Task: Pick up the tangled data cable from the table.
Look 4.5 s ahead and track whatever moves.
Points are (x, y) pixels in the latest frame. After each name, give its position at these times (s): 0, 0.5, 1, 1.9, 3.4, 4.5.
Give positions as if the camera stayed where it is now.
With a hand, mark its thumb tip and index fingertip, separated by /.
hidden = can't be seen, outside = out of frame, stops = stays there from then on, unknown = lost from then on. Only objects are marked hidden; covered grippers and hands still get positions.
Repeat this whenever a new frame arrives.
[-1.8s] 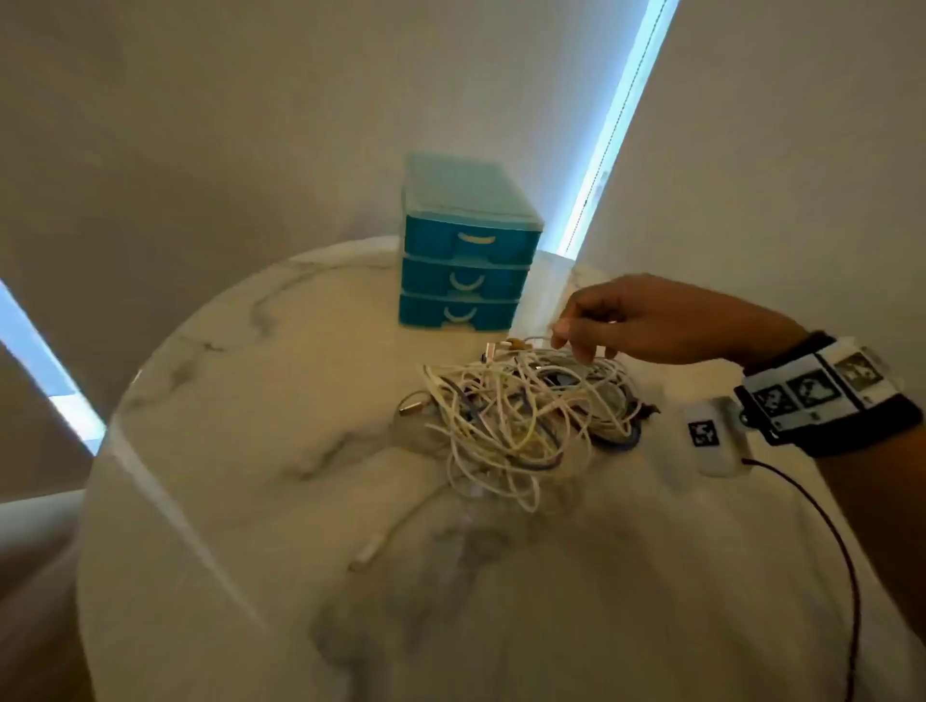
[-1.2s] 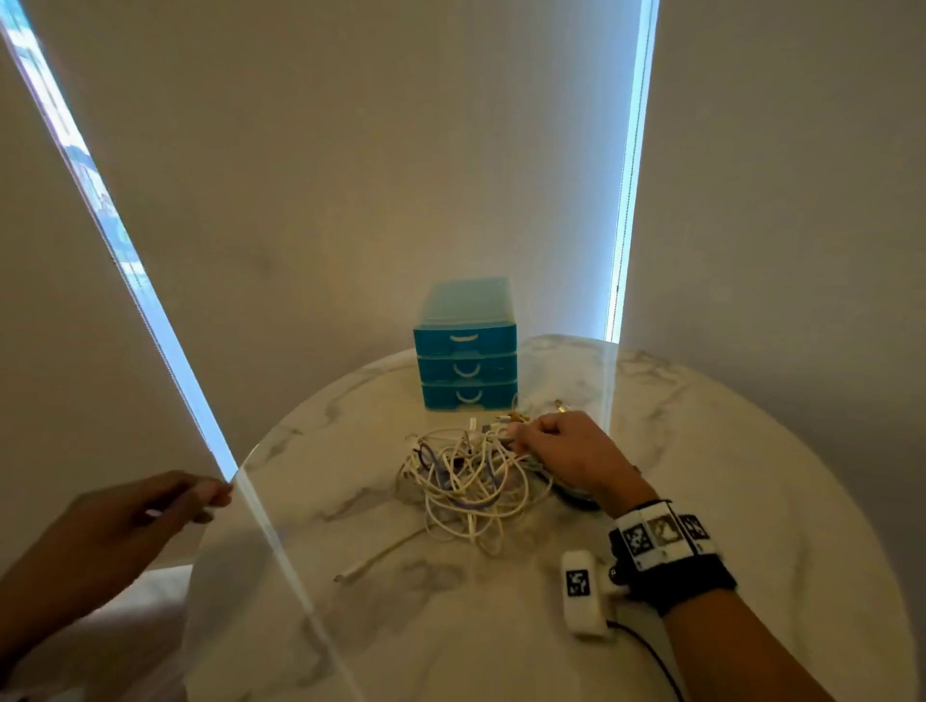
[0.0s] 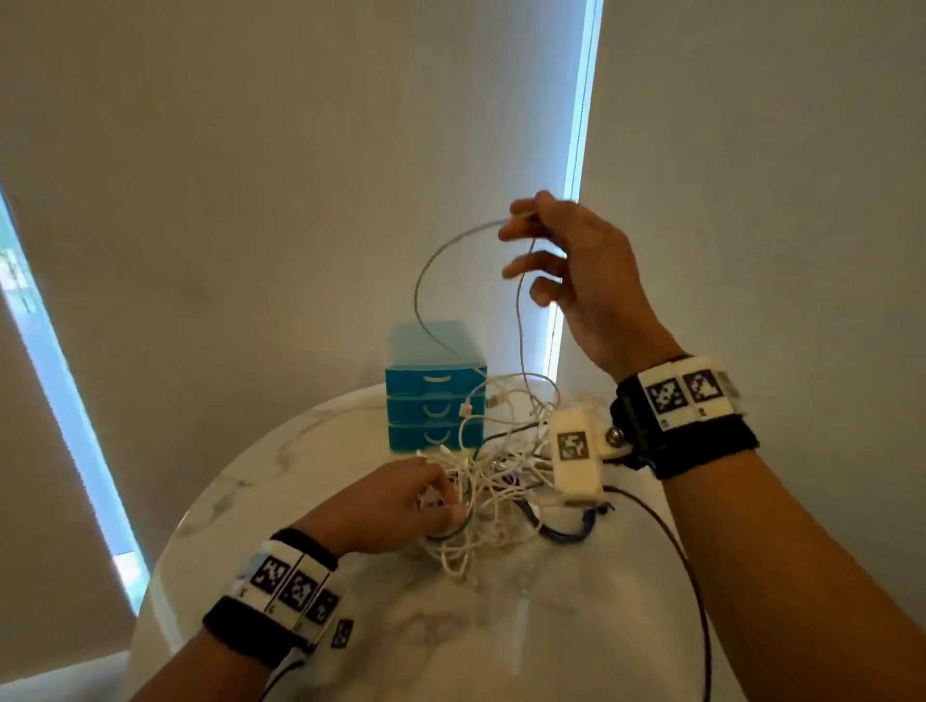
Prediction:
tangled bundle of cables: (492, 495) (526, 509) (498, 514) (501, 515) (487, 516) (483, 515)
thin white data cable: (477, 232) (507, 428) (447, 411) (507, 398) (464, 416) (449, 359)
left hand: (461, 509)/(455, 501) (505, 476)/(483, 455) (381, 363)/(398, 374) (497, 431)/(470, 398) (423, 390)/(454, 400) (396, 366)/(408, 372)
right hand: (551, 201)/(517, 219) (552, 409)/(522, 419) (501, 465)/(490, 444) (559, 402)/(544, 395) (496, 440)/(496, 389) (513, 444)/(522, 422)

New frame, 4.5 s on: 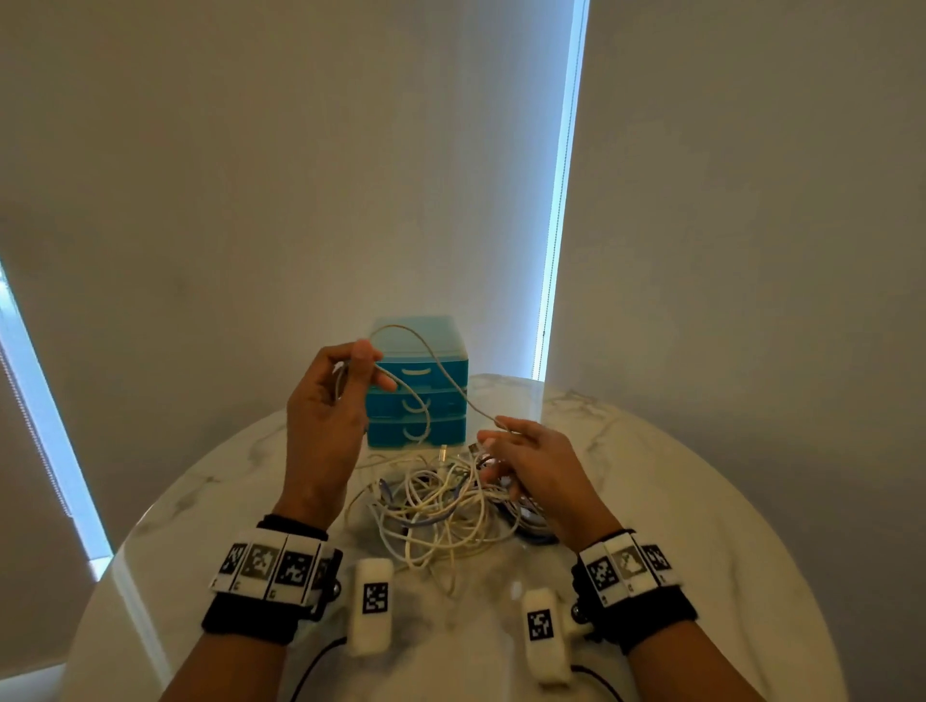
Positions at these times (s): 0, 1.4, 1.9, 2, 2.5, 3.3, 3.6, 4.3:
tangled bundle of cables: (441, 507) (449, 505) (449, 504) (454, 504) (464, 503) (426, 514) stops
thin white data cable: (420, 347) (393, 382) (441, 379) (461, 395) (468, 446) (467, 420) (464, 435) (312, 363)
left hand: (359, 350)/(374, 359) (371, 362)/(355, 351) (405, 382)/(400, 368) (422, 423)/(416, 405) (411, 389)/(424, 389) (391, 416)/(373, 358) (297, 350)/(236, 287) (336, 346)/(344, 354)
right hand: (488, 438)/(500, 417) (503, 435)/(496, 413) (529, 393)/(527, 390) (562, 384)/(566, 375) (556, 381)/(560, 391) (581, 389)/(589, 380) (628, 358)/(644, 345) (450, 406)/(447, 400)

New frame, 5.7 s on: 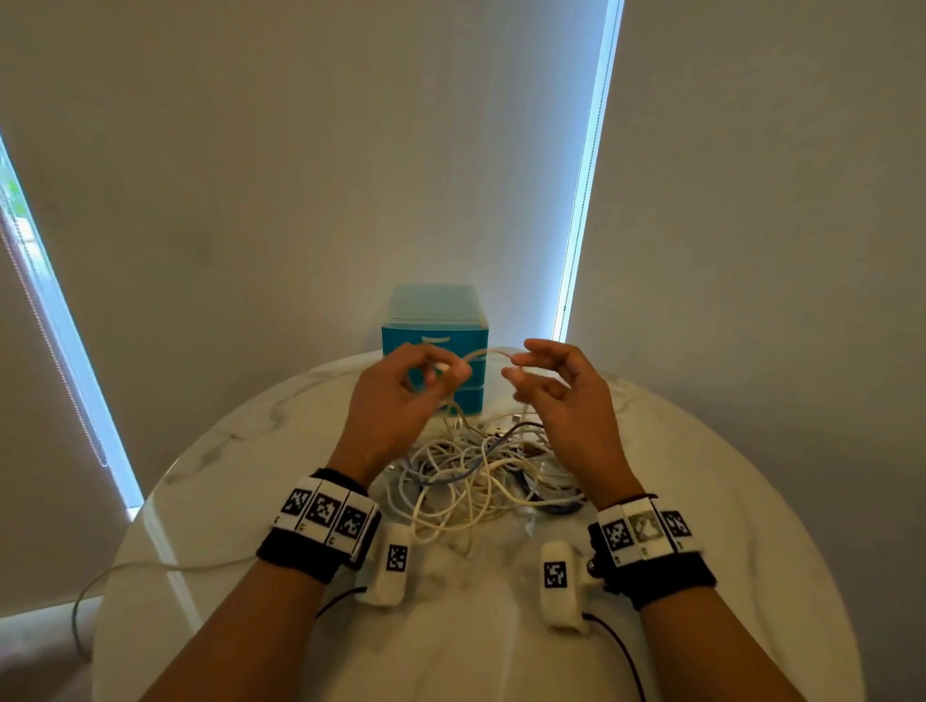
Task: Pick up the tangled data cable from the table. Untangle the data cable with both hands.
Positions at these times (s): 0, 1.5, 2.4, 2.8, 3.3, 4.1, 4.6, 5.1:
tangled bundle of cables: (475, 475) (464, 475) (481, 466) (468, 477) (474, 470) (473, 460) (455, 459) (458, 463)
pale pink data cable: (489, 352) (470, 324) (503, 314) (504, 342) (556, 352) (559, 317) (490, 391) (488, 387)
left hand: (463, 369)/(458, 370) (437, 356)/(437, 364) (407, 333)/(435, 355) (445, 348)/(476, 363) (441, 359)/(455, 372) (497, 394)/(499, 376) (415, 328)/(415, 334) (468, 351)/(476, 356)
right hand: (517, 372)/(531, 348) (500, 413)/(497, 412) (552, 361)/(540, 360) (473, 419)/(473, 392) (561, 361)/(527, 369) (549, 330)/(520, 334) (451, 427)/(452, 430) (450, 395)/(457, 407)

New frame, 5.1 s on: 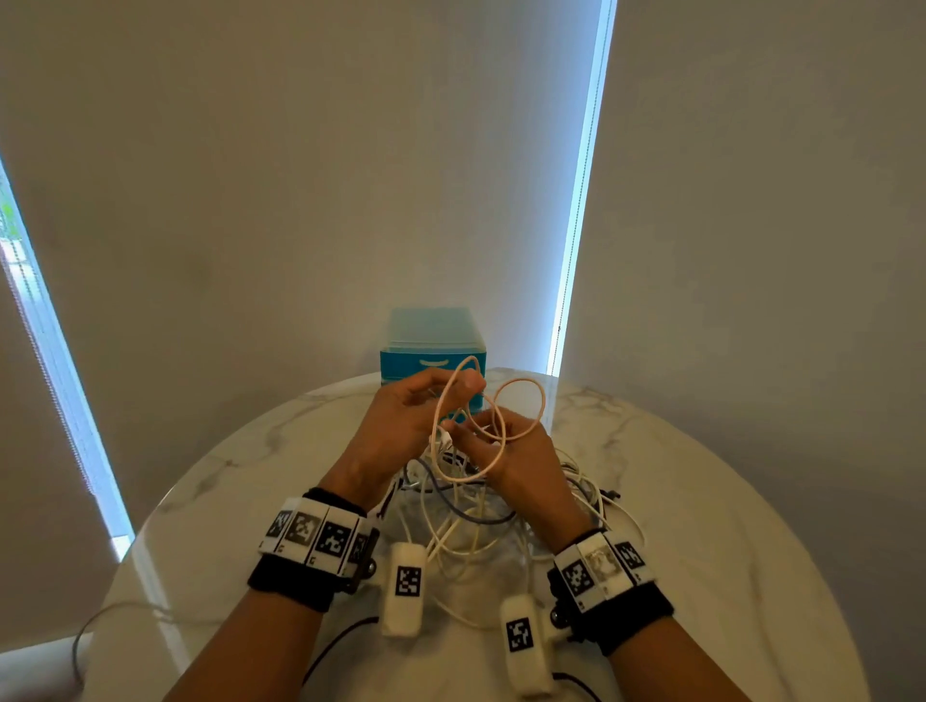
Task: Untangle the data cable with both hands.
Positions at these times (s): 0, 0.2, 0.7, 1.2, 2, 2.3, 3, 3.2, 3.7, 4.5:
tangled bundle of cables: (466, 495) (470, 496) (492, 480) (488, 485) (453, 484) (460, 474) (434, 476) (443, 477) (459, 476) (485, 476)
pale pink data cable: (489, 412) (495, 417) (627, 398) (617, 412) (433, 403) (472, 298) (339, 389) (365, 366) (438, 361) (513, 264)
left hand: (469, 376)/(477, 382) (464, 375)/(475, 364) (409, 356)/(419, 393) (486, 399)/(481, 377) (394, 345)/(409, 341) (376, 342)/(391, 352) (245, 307)/(281, 366) (309, 327)/(335, 345) (427, 374)/(433, 384) (423, 298)/(432, 319)
right hand: (451, 420)/(458, 432) (478, 411)/(475, 416) (616, 373)/(612, 375) (568, 353)/(552, 349) (434, 389)/(434, 364) (538, 334)/(519, 341) (359, 421)/(351, 419) (412, 375)/(398, 384) (461, 338)/(444, 359) (610, 270)/(578, 294)

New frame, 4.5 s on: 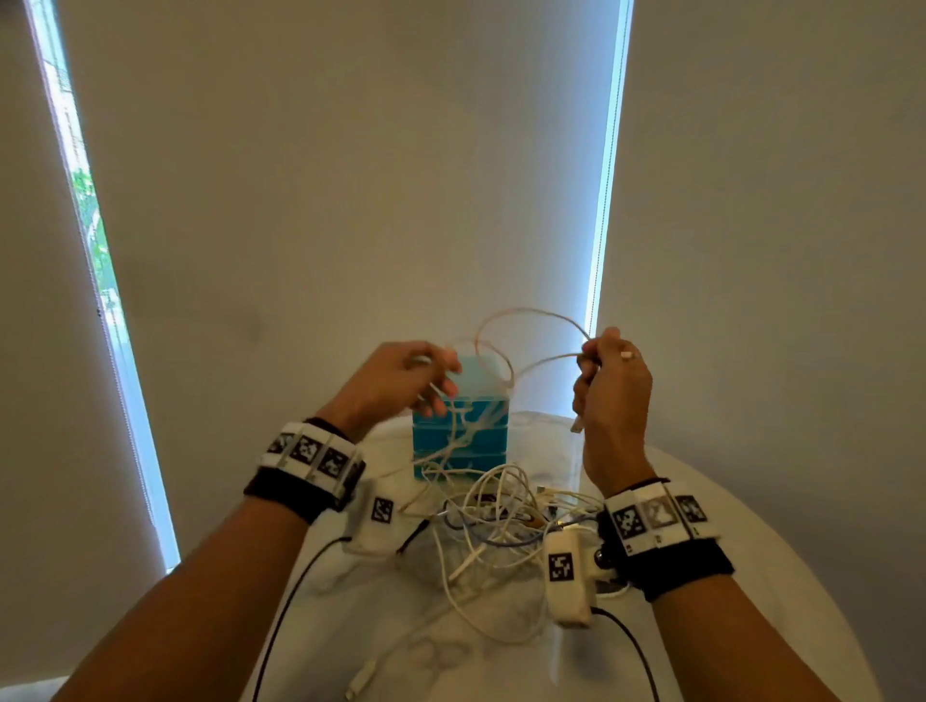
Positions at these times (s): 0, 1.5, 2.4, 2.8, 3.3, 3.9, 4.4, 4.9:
tangled bundle of cables: (499, 518) (482, 529) (482, 529) (482, 529) (494, 527) (549, 490) (561, 512) (514, 503)
pale pink data cable: (518, 336) (413, 405) (393, 412) (386, 445) (299, 508) stops
left hand: (447, 357)/(455, 375) (414, 375)/(414, 398) (325, 369)/(299, 402) (326, 432)/(315, 421) (490, 402)/(513, 461) (514, 456)/(491, 471) (503, 583)/(492, 586) (462, 448)/(463, 471)
right hand: (611, 331)/(583, 353) (455, 436)/(432, 439) (506, 422)/(495, 435) (505, 428)/(494, 436) (503, 430)/(517, 429) (607, 422)/(615, 416) (595, 433)/(601, 435) (516, 451)/(521, 449)

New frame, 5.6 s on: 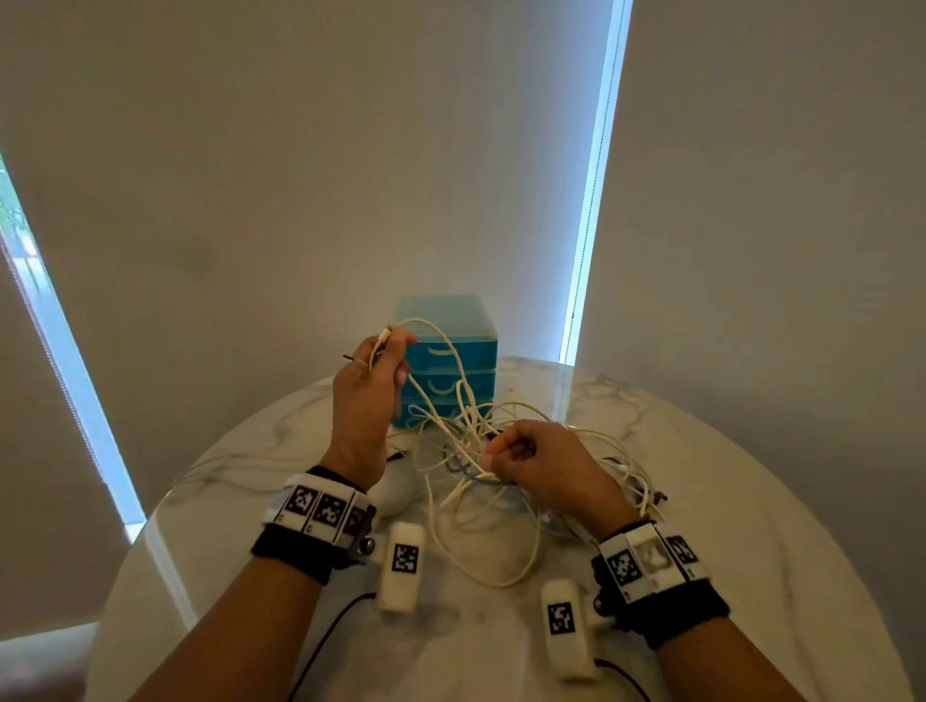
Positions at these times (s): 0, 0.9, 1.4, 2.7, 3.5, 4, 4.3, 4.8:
tangled bundle of cables: (485, 456) (515, 461) (487, 461) (502, 471) (504, 463) (506, 466) (496, 482) (494, 474)
left hand: (393, 334)/(413, 341) (473, 391)/(473, 443) (455, 392)/(467, 398) (470, 374)/(482, 389) (462, 400)/(456, 386) (473, 415)/(491, 410) (501, 415)/(504, 404) (409, 347)/(418, 361)
right hand: (484, 466)/(490, 456) (559, 381)/(552, 373) (509, 423)/(499, 396) (501, 431)/(497, 405) (610, 366)/(607, 365) (608, 368)/(605, 363) (551, 371)/(537, 367) (541, 423)/(538, 402)

